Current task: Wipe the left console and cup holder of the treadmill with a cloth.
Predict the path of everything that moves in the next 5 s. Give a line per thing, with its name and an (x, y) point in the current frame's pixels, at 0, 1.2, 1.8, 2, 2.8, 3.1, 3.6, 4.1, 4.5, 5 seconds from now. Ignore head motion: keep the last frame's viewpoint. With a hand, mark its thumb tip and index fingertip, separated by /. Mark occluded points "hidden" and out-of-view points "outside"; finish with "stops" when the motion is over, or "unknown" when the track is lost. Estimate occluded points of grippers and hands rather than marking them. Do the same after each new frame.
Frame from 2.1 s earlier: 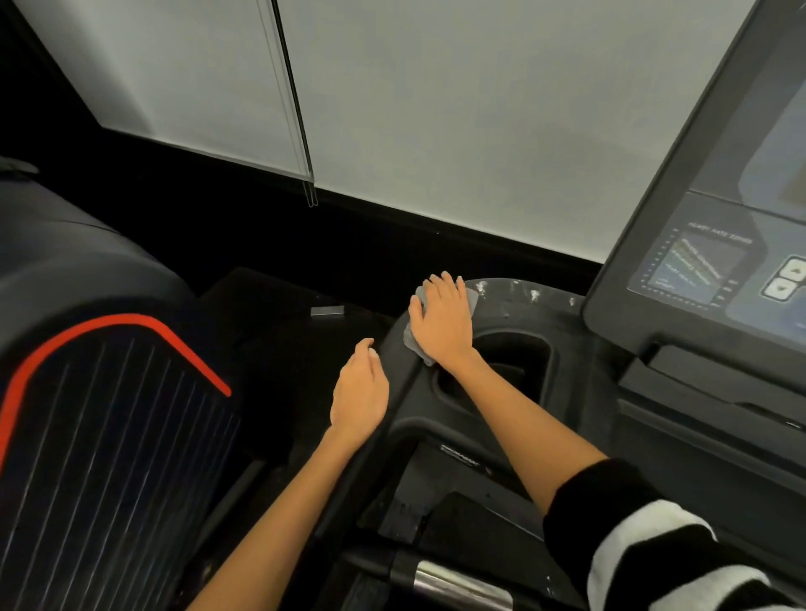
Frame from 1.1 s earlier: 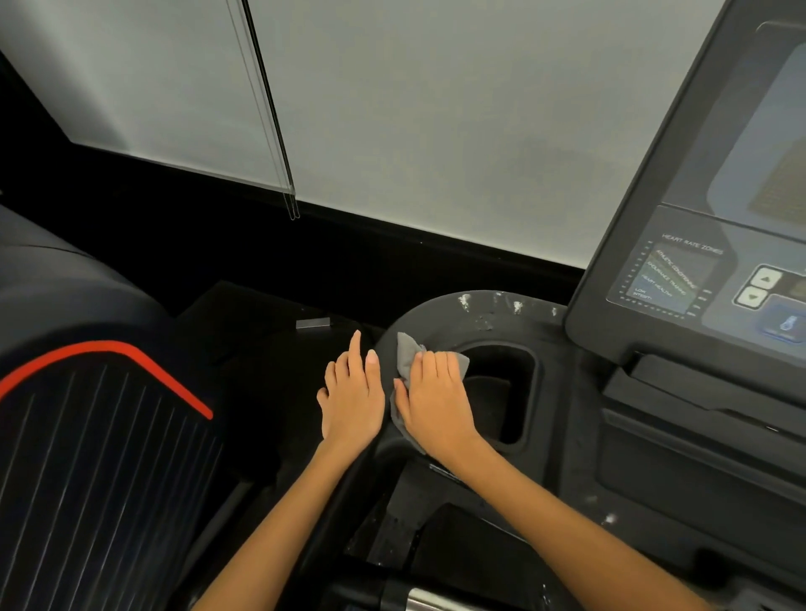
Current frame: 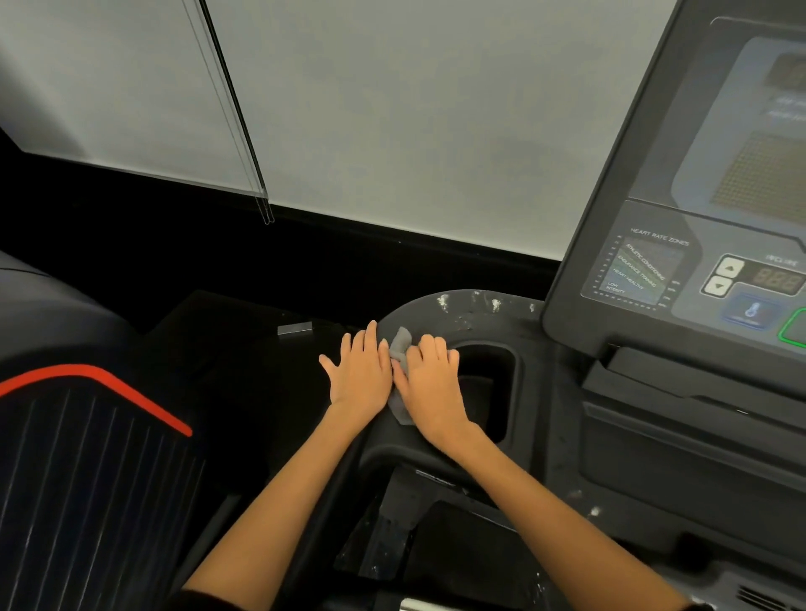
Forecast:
grey cleaning cloth: (409, 372) (432, 302) (449, 302) (461, 299) (399, 358) (391, 375) (492, 303) (466, 299) (462, 312) (514, 309)
left hand: (381, 345)/(369, 319) (378, 312)/(368, 297) (373, 324)/(366, 303) (369, 324)/(364, 303) (350, 308)/(340, 288) (355, 306)/(348, 288) (408, 319)/(400, 300) (442, 306)/(438, 277) (482, 319)/(470, 281) (525, 312)/(523, 289)
right hand: (397, 360)/(412, 370) (411, 299)/(408, 298) (440, 307)/(440, 285) (444, 296)/(449, 284) (368, 399)/(397, 347) (379, 402)/(383, 372) (486, 338)/(499, 292) (453, 292)/(459, 277) (497, 343)/(493, 322) (494, 369)/(498, 341)

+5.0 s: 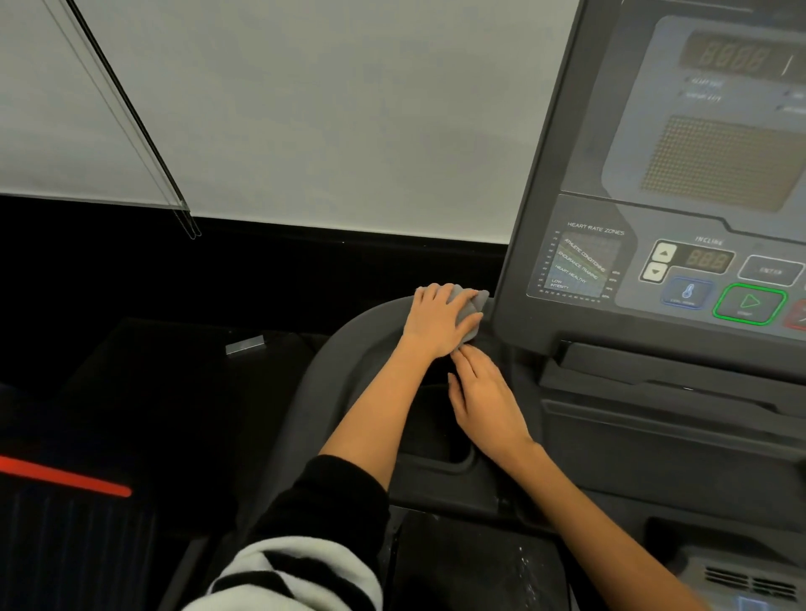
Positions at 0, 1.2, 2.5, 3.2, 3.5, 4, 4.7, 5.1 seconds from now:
grey cleaning cloth: (463, 310) (481, 312) (317, 403) (443, 473) (478, 478) (472, 479) (526, 459) (514, 442)
left hand: (475, 313)/(471, 288) (494, 326)/(499, 313) (294, 419)/(274, 378) (393, 480)/(393, 433) (431, 482)/(427, 445) (424, 484)/(420, 441) (418, 484)/(420, 444) (422, 491)/(421, 442)
right hand: (451, 378)/(451, 348) (465, 373)/(455, 365) (316, 435)/(314, 388) (455, 520)/(447, 464) (487, 521)/(493, 478) (477, 525)/(469, 469) (524, 480)/(540, 440) (510, 464)/(493, 431)

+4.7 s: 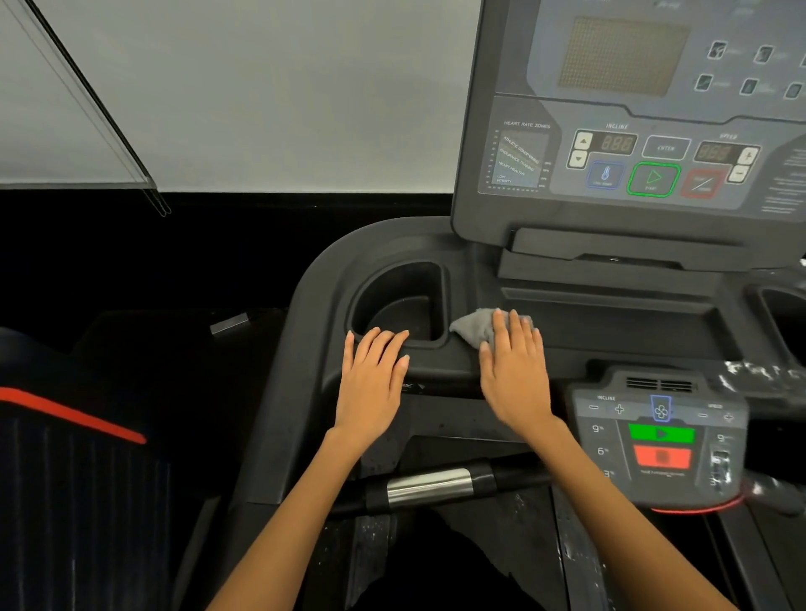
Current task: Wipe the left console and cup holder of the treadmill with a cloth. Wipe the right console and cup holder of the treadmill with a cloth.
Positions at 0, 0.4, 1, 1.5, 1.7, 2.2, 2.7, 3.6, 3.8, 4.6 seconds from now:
grey cleaning cloth: (490, 330) (479, 320) (489, 452) (471, 468) (446, 478) (483, 465) (460, 355) (493, 344) (512, 341) (538, 306)
left hand: (403, 355)/(402, 332) (406, 358)/(402, 329) (452, 469)/(446, 452) (422, 462)/(425, 434) (412, 461)/(417, 434) (441, 467)/(440, 445) (414, 412)/(418, 384) (510, 329)/(498, 290) (534, 352)/(503, 309) (576, 314)/(546, 273)
right hand: (488, 343)/(501, 318) (478, 338)/(462, 315) (508, 457)/(497, 437) (458, 470)/(453, 454) (398, 505)/(403, 468) (486, 462)/(478, 446) (461, 374)/(454, 342) (501, 325)/(491, 321) (556, 325)/(542, 316) (618, 328)/(613, 308)

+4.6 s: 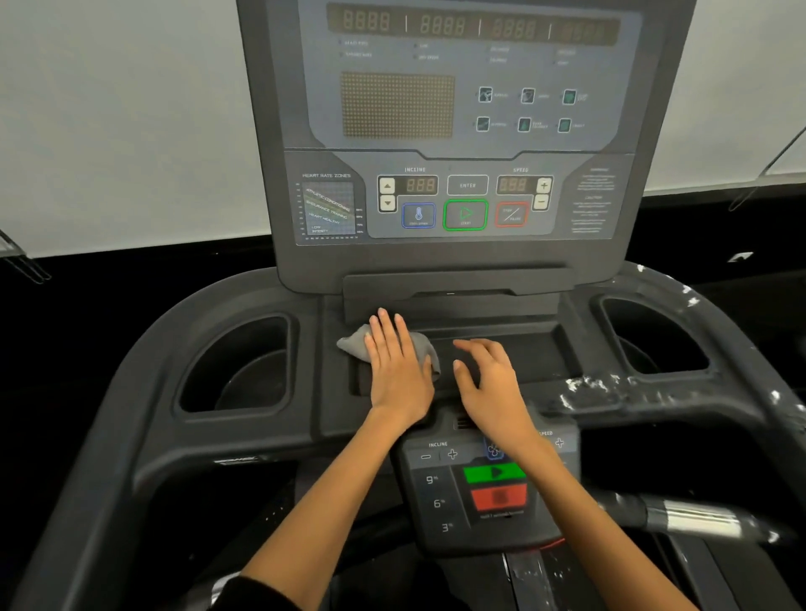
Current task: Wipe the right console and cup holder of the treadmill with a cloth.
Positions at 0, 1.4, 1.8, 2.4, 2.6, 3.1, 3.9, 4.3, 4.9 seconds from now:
grey cleaning cloth: (388, 349) (516, 358) (470, 344) (511, 354) (525, 352) (530, 384) (554, 381) (586, 366) (595, 368)
left hand: (426, 351)/(392, 314) (408, 371)/(405, 349) (413, 367)/(407, 335) (480, 371)/(479, 375) (506, 378)/(492, 391) (496, 381)/(490, 391) (521, 380)/(512, 375) stops
right hand: (457, 364)/(453, 343) (511, 365)/(501, 350) (462, 351)/(456, 335) (509, 367)/(495, 351) (536, 368)/(515, 350) (552, 399)/(512, 382) (566, 403)/(533, 374) (592, 384)/(565, 350) (601, 379)/(584, 347)

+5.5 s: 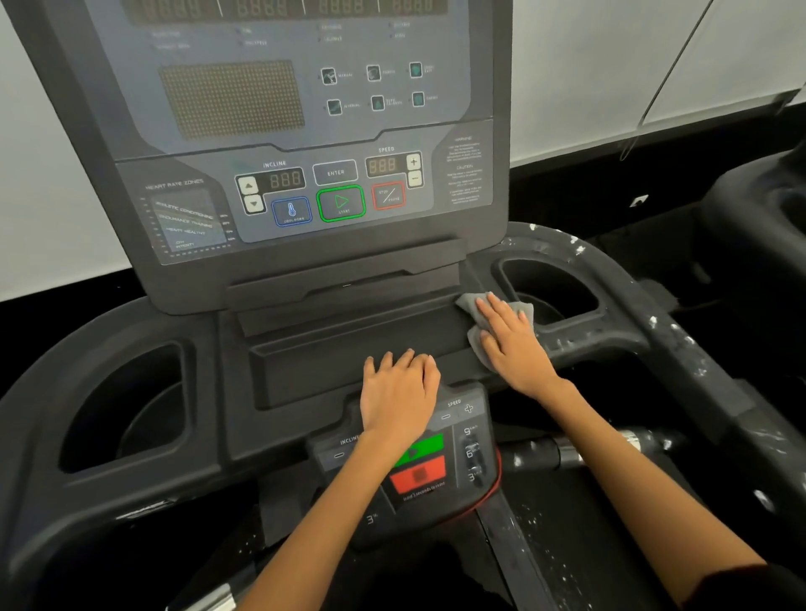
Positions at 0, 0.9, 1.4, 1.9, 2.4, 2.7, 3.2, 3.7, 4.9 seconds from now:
grey cleaning cloth: (495, 325) (494, 311) (492, 303) (519, 325) (503, 336) (503, 342) (501, 340) (509, 338) (539, 325)
left hand: (426, 367)/(420, 387) (468, 338)/(454, 316) (475, 333)/(460, 297) (484, 329)/(480, 289) (449, 349)/(452, 300) (456, 348)/(454, 301) (458, 348)/(451, 296) (458, 340)/(455, 294) (476, 335)/(466, 320)
right hand: (486, 330)/(481, 300) (485, 326)/(475, 310) (500, 312)/(486, 291) (525, 329)/(504, 317) (499, 354)/(480, 330) (506, 371)/(481, 349) (484, 363)/(462, 339) (506, 354)/(484, 331) (531, 329)/(516, 313)

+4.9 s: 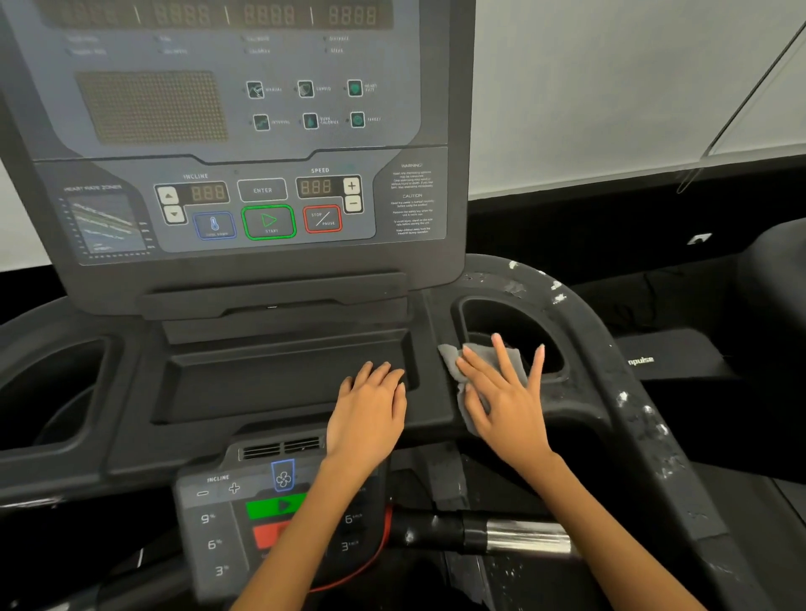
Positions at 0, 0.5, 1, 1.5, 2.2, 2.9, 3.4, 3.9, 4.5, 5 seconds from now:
grey cleaning cloth: (482, 379) (493, 399) (482, 398) (556, 392) (520, 392) (570, 350) (563, 303) (510, 272) (518, 272) (481, 268)
left hand: (401, 381)/(402, 361) (402, 383)/(403, 363) (412, 406)/(403, 390) (419, 402)/(413, 368) (476, 368)/(468, 344) (479, 333)/(469, 294) (479, 325)/(459, 297) (472, 329)/(455, 306) (474, 329)/(456, 305) (468, 325)/(454, 312)
right hand: (470, 383)/(462, 360) (488, 412)/(473, 385) (466, 405)/(458, 373) (542, 391)/(537, 361) (503, 374)/(496, 365) (559, 345)/(576, 322) (560, 286)/(570, 288) (492, 251)/(503, 263) (515, 265)/(522, 254) (465, 279)/(449, 268)

